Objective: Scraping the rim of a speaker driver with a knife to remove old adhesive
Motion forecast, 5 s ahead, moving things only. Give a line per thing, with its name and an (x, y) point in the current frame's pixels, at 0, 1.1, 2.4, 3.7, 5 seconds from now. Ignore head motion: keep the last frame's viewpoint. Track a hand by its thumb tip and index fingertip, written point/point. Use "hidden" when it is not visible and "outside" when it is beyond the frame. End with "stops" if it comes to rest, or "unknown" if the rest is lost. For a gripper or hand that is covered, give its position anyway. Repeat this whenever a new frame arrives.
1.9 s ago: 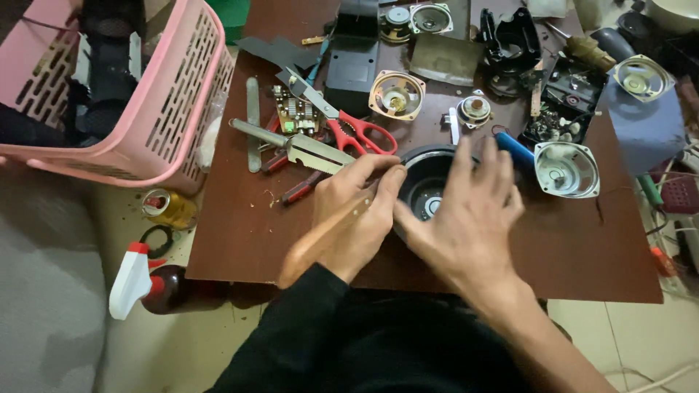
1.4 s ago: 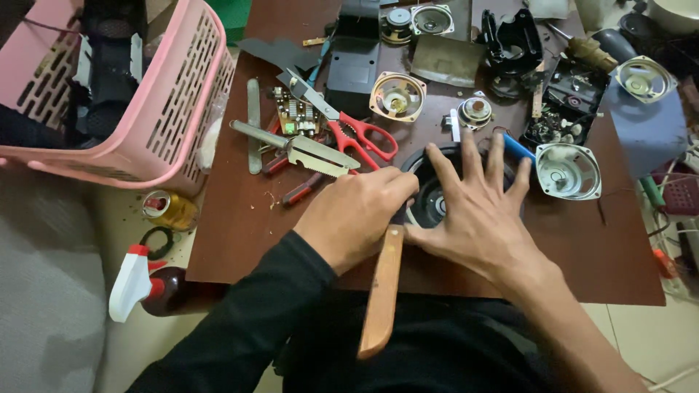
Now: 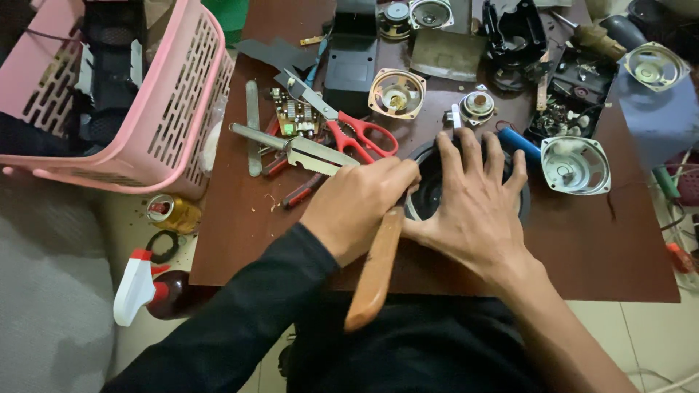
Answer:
wooden-handled knife: (386, 238) (393, 242) (391, 245) (407, 234) (398, 235)
left hand: (397, 201)/(405, 192) (403, 205)/(402, 194) (410, 213)/(402, 198) (406, 195)/(408, 185) (402, 204)/(411, 188)
right hand: (390, 218)/(443, 137) (396, 218)/(438, 138) (392, 223)/(439, 135) (402, 210)/(439, 137) (400, 206)/(445, 134)

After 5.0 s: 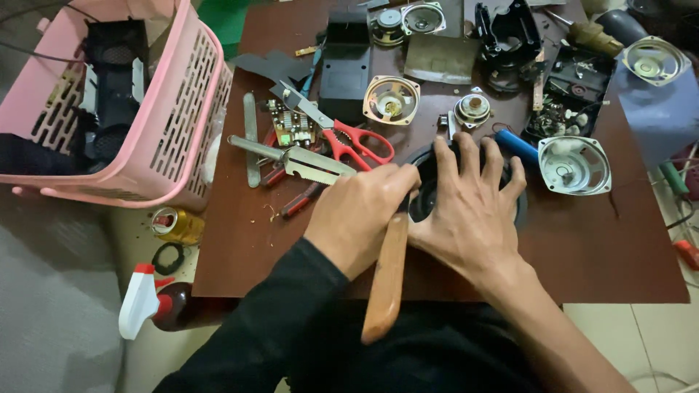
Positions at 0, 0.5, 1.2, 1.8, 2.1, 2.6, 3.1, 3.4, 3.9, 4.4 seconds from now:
wooden-handled knife: (394, 242) (393, 247) (380, 216) (413, 216) (420, 231) (325, 158) (349, 127) (343, 132) (370, 129) (370, 139)
large round black speaker driver: (464, 194) (465, 195) (457, 200) (455, 210) (453, 208) (444, 206) (450, 202) stops
left hand: (397, 212)/(405, 195) (400, 212)/(407, 195) (420, 171)/(427, 171) (427, 170)/(427, 163) (431, 172)/(433, 165) (412, 160)/(412, 154) (402, 151)/(402, 149) (400, 153)/(397, 154) (420, 147)/(419, 149) (410, 149)/(411, 166)
right hand: (397, 213)/(440, 140) (401, 210)/(441, 141) (433, 184)/(487, 147) (472, 140)/(478, 161) (460, 152)/(473, 148) (431, 176)/(467, 146) (387, 215)/(452, 144) (384, 222)/(453, 133) (394, 219)/(448, 136) (394, 209)/(449, 141)

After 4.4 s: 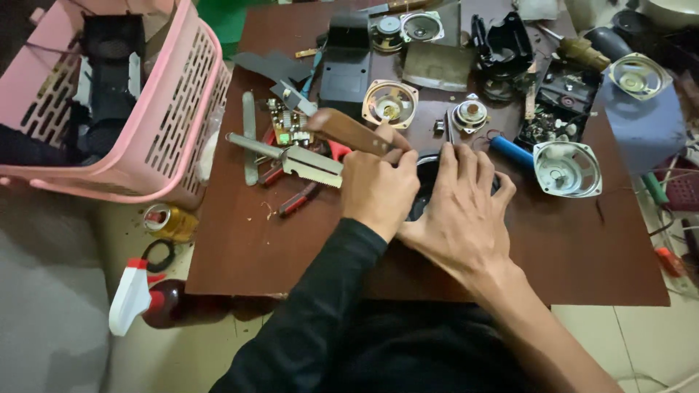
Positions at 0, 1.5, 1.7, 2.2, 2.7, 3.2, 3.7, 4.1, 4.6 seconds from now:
wooden-handled knife: (369, 142) hidden hidden (304, 196) (300, 184) (312, 186) (329, 189) (321, 190) (339, 178)
left hand: (409, 152)/(408, 169) (376, 192)/(378, 183) (376, 183)/(381, 167) (385, 162)/(385, 172) (383, 161)/(382, 172) (393, 156)/(393, 175) (404, 159)/(407, 172) (389, 164)/(395, 180) (421, 153)/(413, 169)
right hand: (391, 211)/(445, 146) (375, 224)/(458, 139) (365, 221)/(454, 139) (375, 216)/(449, 137) (367, 217)/(451, 136) (384, 214)/(447, 141) (416, 204)/(445, 141) (420, 207)/(445, 140) (400, 208)/(446, 143)

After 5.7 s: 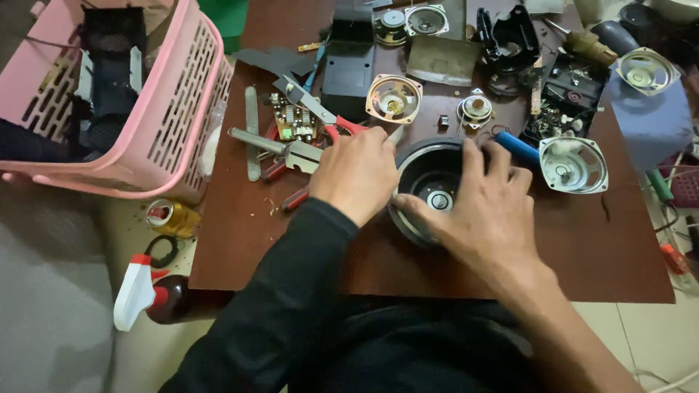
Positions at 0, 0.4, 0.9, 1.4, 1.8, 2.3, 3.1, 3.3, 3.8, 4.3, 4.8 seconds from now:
wooden-handled knife: (344, 183) (361, 223) (358, 227) (312, 220) (317, 210) (330, 182) (337, 169) (337, 163) (323, 164) (343, 168) (331, 157)
left hand: (384, 147)/(379, 158) (416, 187)/(406, 215) (385, 216)/(384, 239) (367, 180)/(351, 204) (376, 186)/(367, 189) (397, 155)/(395, 162) (401, 142)/(399, 156) (403, 141)/(403, 155) (388, 145)/(390, 157) (402, 141)/(406, 153) (399, 137)/(400, 145)
right hand: (400, 198)/(468, 140) (453, 153)/(451, 149) (491, 155)/(486, 176) (382, 214)/(458, 136) (381, 203)/(465, 146) (389, 203)/(463, 150) (404, 204)/(456, 154) (391, 203)/(460, 138) (386, 210)/(465, 126) (401, 201)/(463, 121) (387, 214)/(458, 123)

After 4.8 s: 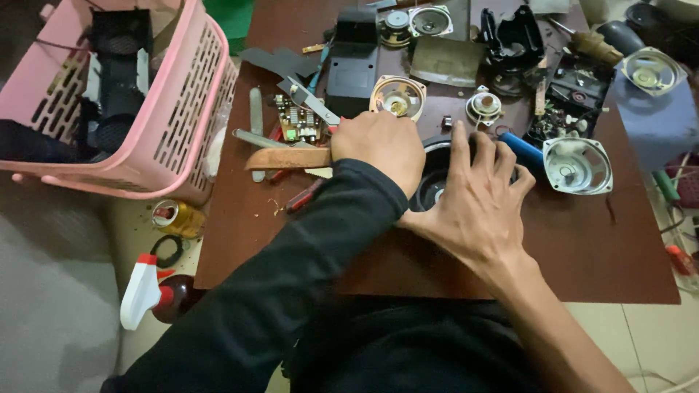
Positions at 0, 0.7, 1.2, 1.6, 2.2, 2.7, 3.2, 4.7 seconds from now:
wooden-handled knife: (333, 157) (337, 170) (332, 177) (343, 193) (270, 241) (314, 153) (347, 222) (387, 144)
left hand: (401, 137)/(402, 145) (402, 140)/(400, 155) (399, 143)/(395, 153) (391, 170)/(389, 173) (341, 200)/(367, 166) (363, 177)/(374, 166) (395, 186)/(405, 175) (417, 144)/(411, 144)
right hand: (388, 214)/(459, 123) (392, 213)/(457, 128) (394, 212)/(457, 127) (389, 212)/(462, 125) (391, 211)/(461, 126) (388, 210)/(461, 127) (399, 191)/(461, 131) (434, 186)/(453, 131)

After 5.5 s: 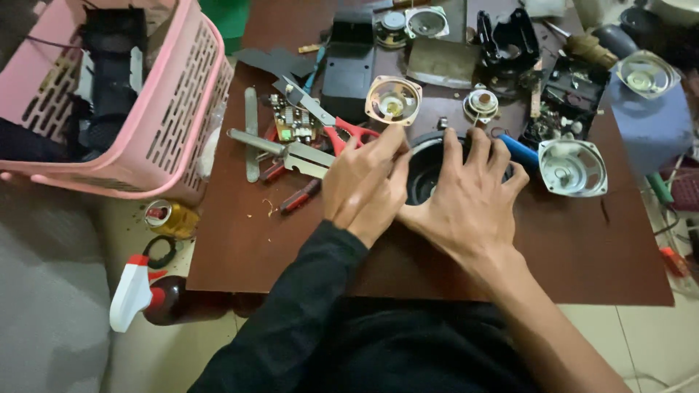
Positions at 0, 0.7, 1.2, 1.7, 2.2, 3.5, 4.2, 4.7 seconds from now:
wooden-handled knife: (369, 183) (394, 202) (421, 201) (378, 151) (384, 74) (292, 158) (311, 164) (313, 190)
large round black speaker driver: (454, 183) (454, 182) (453, 185) (454, 183) (461, 183) (441, 172) (430, 171) (433, 170)
left hand: (405, 155)/(401, 157) (392, 167)/(403, 164) (406, 165)/(430, 143) (418, 151)/(406, 153) (415, 125)/(409, 125) (369, 180)/(366, 180) (370, 188)/(375, 187) (379, 199)/(380, 197)
right hand: (394, 193)/(450, 131) (389, 198)/(446, 133) (413, 187)/(444, 131) (397, 222)/(438, 132) (420, 237)/(431, 133) (408, 213)/(510, 146) (410, 221)/(438, 176) (405, 220)/(437, 177)

